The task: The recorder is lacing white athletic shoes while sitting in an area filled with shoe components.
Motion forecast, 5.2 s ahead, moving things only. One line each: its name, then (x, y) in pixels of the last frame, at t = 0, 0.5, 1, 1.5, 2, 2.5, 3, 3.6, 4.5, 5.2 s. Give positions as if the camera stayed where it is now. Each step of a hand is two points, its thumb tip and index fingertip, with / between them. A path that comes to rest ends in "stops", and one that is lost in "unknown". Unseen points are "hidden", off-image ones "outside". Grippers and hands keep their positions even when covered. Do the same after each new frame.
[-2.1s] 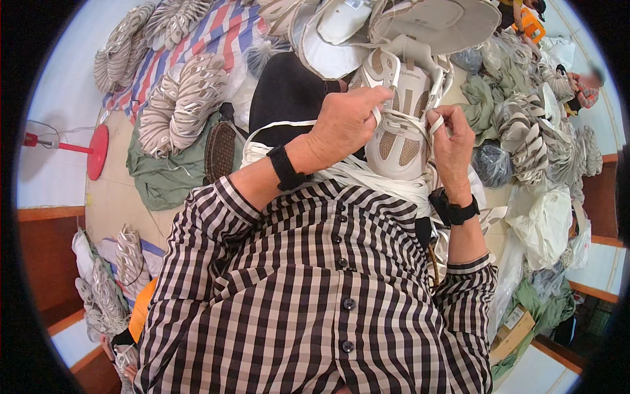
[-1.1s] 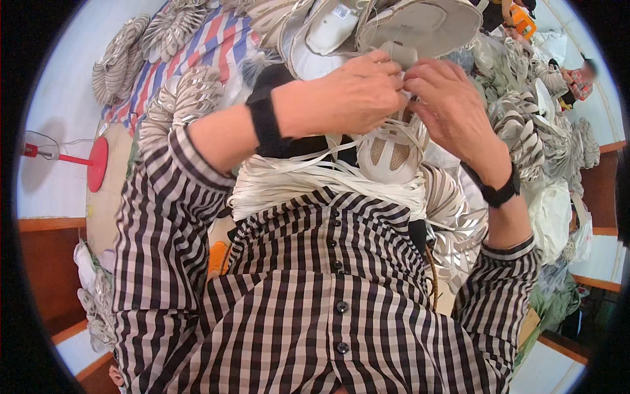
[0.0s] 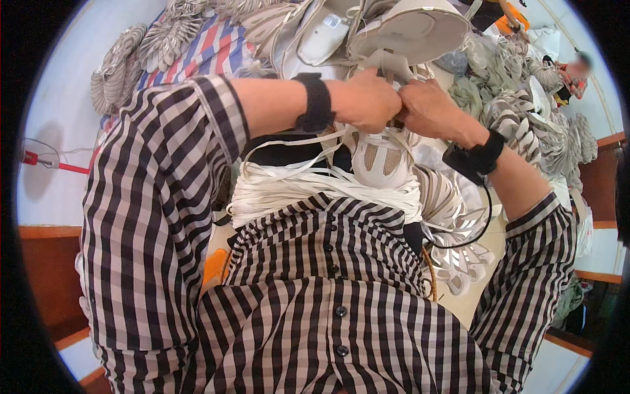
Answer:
white and beige sneaker upper: (384, 128) (379, 111) (389, 66) (389, 66) (391, 122) (390, 121) (385, 121) (377, 121) (381, 121) (386, 121)
flat white shoelace: (386, 136) (347, 137) (366, 137) (389, 137) (396, 135) (398, 126) (383, 119) (365, 120) (377, 125) (391, 120)
left hand: (369, 120)/(370, 116) (393, 195)/(410, 182) (399, 256)/(414, 247) (493, 372)/(501, 364) (379, 112)/(375, 104) (378, 115)/(379, 109) (316, 99)/(311, 96) (194, 108)/(194, 105) (360, 126)/(356, 116) (371, 122)/(364, 121)
right hand: (400, 114)/(404, 109) (366, 130)/(365, 120) (86, 178)/(91, 161) (417, 159)/(419, 148) (434, 150)/(437, 143) (458, 122)/(450, 129) (452, 118)/(434, 120) (406, 127)/(405, 126) (394, 134)/(398, 128) (435, 115)/(433, 125)

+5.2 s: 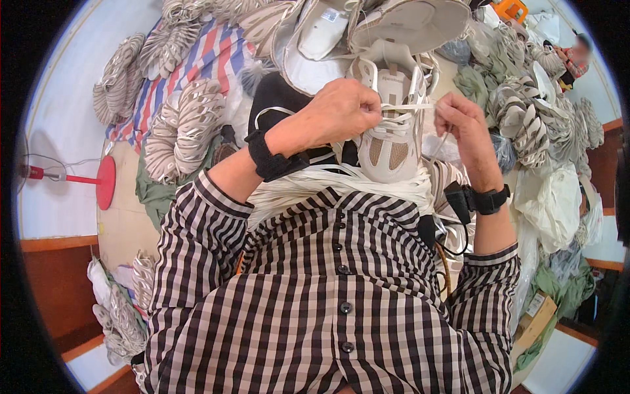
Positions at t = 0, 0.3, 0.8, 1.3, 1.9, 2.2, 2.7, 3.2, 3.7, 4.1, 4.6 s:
left hand: (376, 115)/(369, 115) (375, 113)/(370, 115) (373, 114)/(370, 113) (381, 112)/(390, 105) (378, 107)/(387, 100) (377, 118)/(384, 108) (381, 117)/(382, 110) (373, 129)/(377, 124) (384, 149)/(388, 140) (361, 135)/(366, 129) (373, 105)/(380, 99)
right hand: (441, 105)/(439, 116) (490, 109)/(487, 118) (558, 130)/(551, 128) (570, 120)/(567, 125) (517, 110)/(517, 112) (451, 122)/(450, 118) (412, 123)/(412, 117) (407, 124)/(406, 116) (408, 105)/(409, 101) (421, 128)/(426, 123) (428, 116)/(430, 112)

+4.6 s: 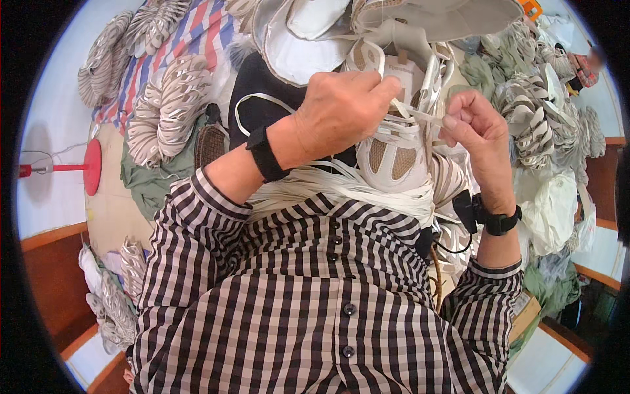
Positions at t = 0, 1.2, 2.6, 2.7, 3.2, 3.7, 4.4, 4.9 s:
flat white shoelace: (406, 115) (410, 118) (397, 113) (397, 112) (393, 109) (397, 112) (402, 113) (405, 111)
left hand: (380, 97)/(390, 92) (367, 135)/(382, 131) (363, 104)/(361, 95) (365, 99)/(363, 91) (374, 104)/(378, 90) (381, 110)/(386, 97) (382, 110)/(383, 98) (380, 106)/(378, 98)
right hand: (446, 120)/(448, 114) (504, 150)/(501, 148) (456, 124)/(455, 113) (431, 124)/(429, 110) (418, 117)/(419, 109) (418, 108)/(418, 102) (428, 114)/(428, 105) (433, 103)/(434, 103)

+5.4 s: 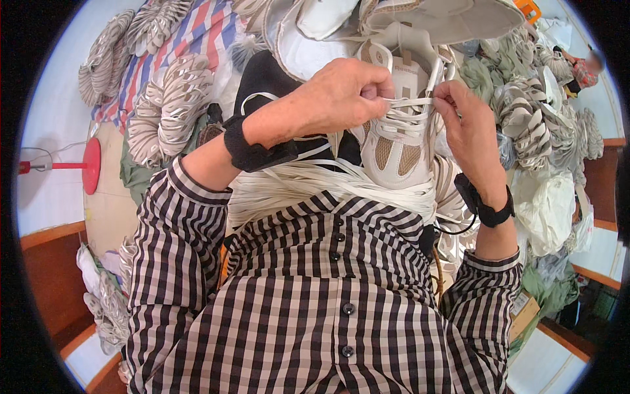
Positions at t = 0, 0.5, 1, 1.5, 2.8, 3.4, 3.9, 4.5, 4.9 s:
flat white shoelace: (404, 109) (403, 111) (400, 109) (417, 168) (425, 128) (415, 121) (398, 116) stops
left hand: (381, 106)/(383, 100) (366, 92)/(375, 94) (373, 74)/(379, 79) unknown
right hand: (439, 100)/(442, 97) (455, 108)/(453, 102) (462, 104)/(457, 96) unknown

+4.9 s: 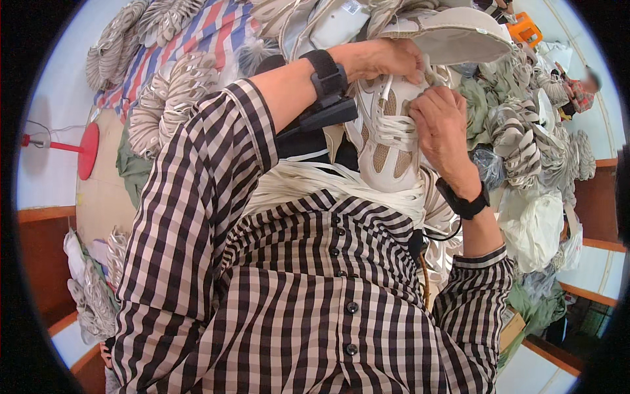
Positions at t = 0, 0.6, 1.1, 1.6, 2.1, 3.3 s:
left hand: (422, 86)/(422, 77) (417, 86)/(416, 79) (415, 86)/(414, 79) (413, 83)/(414, 79) (409, 86)/(412, 72) (347, 116)/(360, 106)
right hand: (417, 116)/(417, 112) (414, 109)/(414, 101) (408, 113)/(402, 99) (400, 115)/(399, 103) (337, 196)/(328, 182) (548, 149)/(540, 131)

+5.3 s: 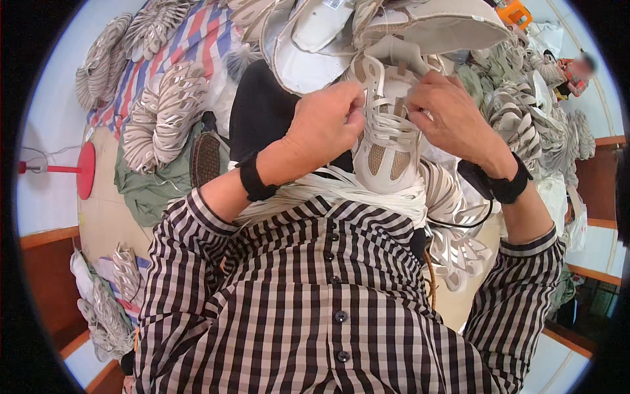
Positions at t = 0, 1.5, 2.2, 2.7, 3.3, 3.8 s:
flat white shoelace: (390, 124) (390, 126) (380, 116) (382, 119) (375, 121) (376, 124)
left hand: (357, 112)/(357, 98) (344, 121)/(373, 105) (343, 77)/(343, 92) (344, 88)/(345, 112) (307, 109)/(301, 111) (311, 139)/(319, 130)
right hand: (418, 113)/(419, 112) (413, 107)/(417, 109) (403, 98)/(408, 101) (425, 70)/(422, 57) (403, 80)/(402, 71) (406, 130)/(407, 120)

